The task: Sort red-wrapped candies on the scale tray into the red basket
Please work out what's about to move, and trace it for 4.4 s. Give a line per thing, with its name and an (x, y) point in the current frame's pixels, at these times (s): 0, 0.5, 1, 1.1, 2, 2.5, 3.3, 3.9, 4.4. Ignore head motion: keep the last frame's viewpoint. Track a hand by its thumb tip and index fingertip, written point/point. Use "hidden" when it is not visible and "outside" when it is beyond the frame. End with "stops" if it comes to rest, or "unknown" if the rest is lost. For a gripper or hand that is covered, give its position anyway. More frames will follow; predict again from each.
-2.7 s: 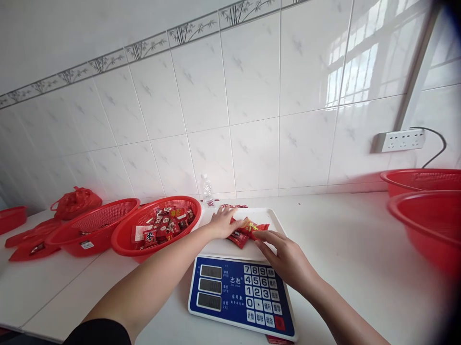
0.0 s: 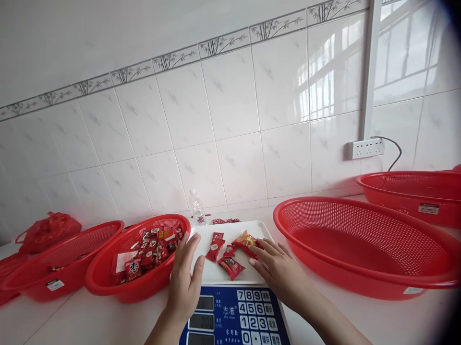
red and gold snack packet: (246, 241) (248, 242) (248, 241) (241, 239) (226, 283) (239, 267) (301, 254) stops
red and black candy packet: (231, 266) (231, 266) (231, 266) (231, 266) (231, 266) (229, 266) (225, 265) (299, 221) hidden
left hand: (200, 257)/(200, 236) (198, 271)/(203, 250) (199, 274)/(206, 257) (200, 276)/(204, 260) (224, 301)/(219, 269) (210, 281)/(212, 266) (191, 269)/(198, 262) stops
right hand: (251, 258)/(244, 245) (248, 262)/(245, 257) (252, 251)/(249, 243) (253, 258)/(246, 241) (237, 282)/(243, 293) (249, 267)/(256, 275) (225, 274)/(224, 255) (297, 223)/(293, 218) (226, 264)/(217, 254)

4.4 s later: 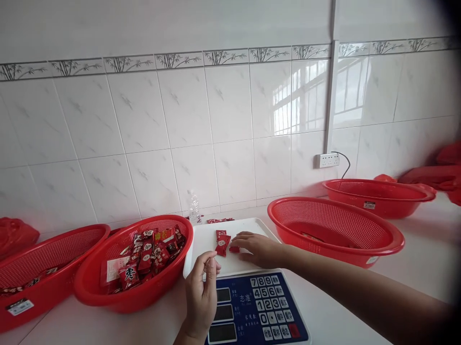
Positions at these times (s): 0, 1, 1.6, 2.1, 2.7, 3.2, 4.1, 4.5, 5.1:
small square red candy packet: (220, 234) (220, 234) (220, 234) (218, 232) (251, 215) hidden hidden hidden hidden
red jujube packet with black character: (130, 275) (130, 275) (130, 275) (130, 275) (130, 275) (130, 275) hidden hidden (167, 224)
left hand: (213, 260)/(218, 256) (209, 259)/(215, 256) (209, 261)/(216, 256) (208, 259)/(215, 256) (211, 261)/(219, 259) (218, 264)/(225, 262) unknown
right hand: (239, 257)/(228, 249) (229, 251)/(213, 249) unknown

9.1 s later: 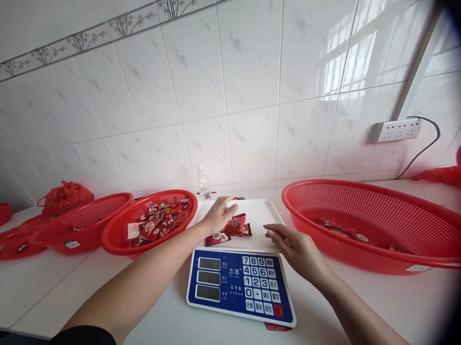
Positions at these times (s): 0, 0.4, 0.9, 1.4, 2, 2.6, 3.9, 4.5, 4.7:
red jujube packet with black character: (236, 224) (244, 226) (246, 231) (260, 229) (236, 216) (236, 224) (236, 219) stops
left hand: (238, 205)/(236, 199) (244, 206)/(242, 215) (241, 225)/(241, 220) (264, 232)/(261, 224) (236, 202)/(238, 210) (227, 204)/(228, 223) (239, 215)/(239, 215) (237, 216)/(238, 215) (234, 218)/(229, 205)
right hand: (269, 231)/(263, 229) (269, 231)/(262, 230) (267, 232)/(260, 230) (262, 236)/(259, 233) (237, 218)/(227, 226) (240, 200)/(246, 217) (249, 199)/(251, 211) (238, 219)/(243, 215) (238, 219)/(245, 216)

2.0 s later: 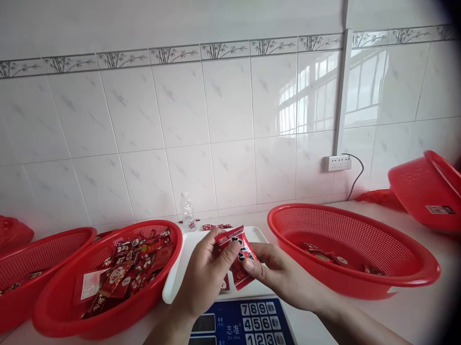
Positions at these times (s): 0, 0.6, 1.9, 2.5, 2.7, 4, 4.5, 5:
left hand: (237, 239)/(238, 247) (230, 243)/(230, 268) (243, 256)/(242, 256) (241, 257)/(243, 257) (237, 260)/(233, 245) (235, 261)/(236, 269) (234, 263)/(235, 277) (235, 261)/(232, 277)
right hand: (242, 261)/(228, 271) (244, 239)/(250, 258) (253, 236)/(256, 250) (244, 262)/(247, 256) stops

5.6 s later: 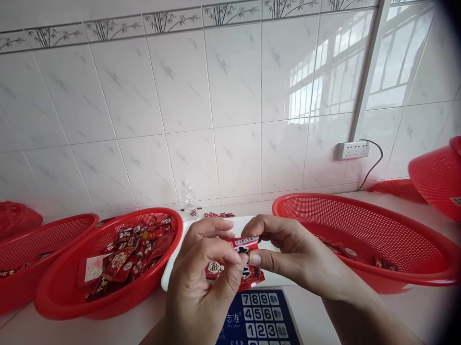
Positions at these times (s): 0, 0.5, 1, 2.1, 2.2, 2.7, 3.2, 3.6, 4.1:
red jujube packet with black character: (244, 261) (243, 261) (243, 259) (248, 235) (252, 236) (249, 237) (251, 240) (251, 239) (249, 244)
left hand: (235, 256)/(239, 266) (236, 256)/(234, 273) (231, 239)/(227, 224) (252, 248)/(252, 238) (253, 250)/(253, 243) (245, 247)/(244, 230) (246, 249)/(245, 234) (237, 248)/(245, 243) (241, 252)/(250, 246)
right hand: (244, 258)/(250, 254) (245, 259)/(251, 255) (249, 256)/(252, 250) (262, 219)/(255, 224) (253, 231)/(250, 233) (253, 246)/(252, 237) (254, 243)/(253, 240) (257, 251)/(253, 236) (254, 255)/(254, 243)

